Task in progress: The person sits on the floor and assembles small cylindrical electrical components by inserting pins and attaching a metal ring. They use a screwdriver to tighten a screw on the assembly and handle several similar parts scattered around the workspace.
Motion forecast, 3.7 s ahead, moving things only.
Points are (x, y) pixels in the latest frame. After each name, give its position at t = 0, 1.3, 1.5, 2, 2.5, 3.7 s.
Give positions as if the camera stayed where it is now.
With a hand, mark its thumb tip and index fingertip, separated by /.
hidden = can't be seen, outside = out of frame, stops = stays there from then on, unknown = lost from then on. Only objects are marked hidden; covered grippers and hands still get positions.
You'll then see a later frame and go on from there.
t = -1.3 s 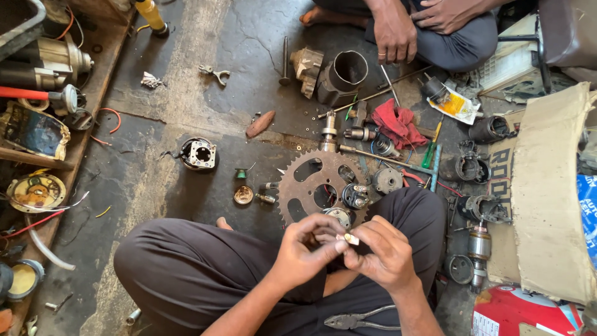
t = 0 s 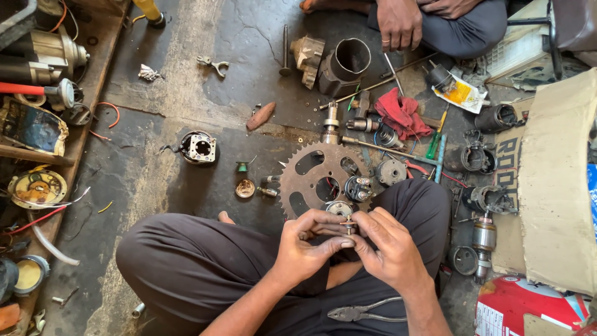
small metal plunger pin with contact plate: (349, 226) (349, 224) (348, 225) (339, 222) (332, 206) (342, 214)
left hand: (347, 241)/(342, 218) (347, 243)/(342, 217) (347, 242)/(341, 218) (338, 231)/(335, 212) (330, 215)/(325, 204) (334, 223)/(333, 213)
right hand: (348, 237)/(353, 212) (348, 238)/(354, 213) (348, 238)/(353, 214) (344, 240)/(350, 214) (365, 232)/(370, 216) (351, 224)/(353, 207)

